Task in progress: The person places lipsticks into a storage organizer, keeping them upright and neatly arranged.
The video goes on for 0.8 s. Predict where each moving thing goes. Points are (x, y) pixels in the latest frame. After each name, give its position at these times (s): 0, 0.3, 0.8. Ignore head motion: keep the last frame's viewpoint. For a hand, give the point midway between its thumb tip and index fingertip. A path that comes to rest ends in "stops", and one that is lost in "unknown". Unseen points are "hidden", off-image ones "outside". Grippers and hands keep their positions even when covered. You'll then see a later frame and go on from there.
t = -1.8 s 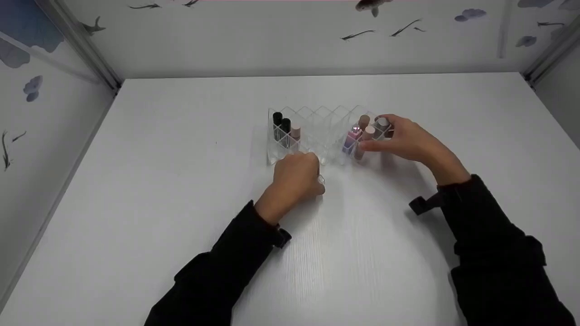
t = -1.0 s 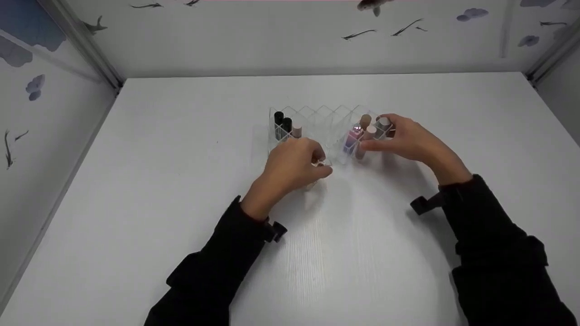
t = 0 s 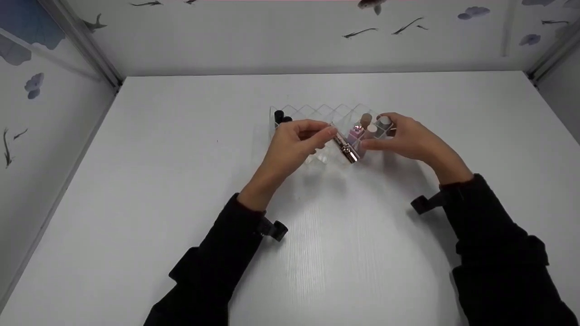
rose-gold lipstick with clear cap: (344, 147) (339, 145) (331, 141)

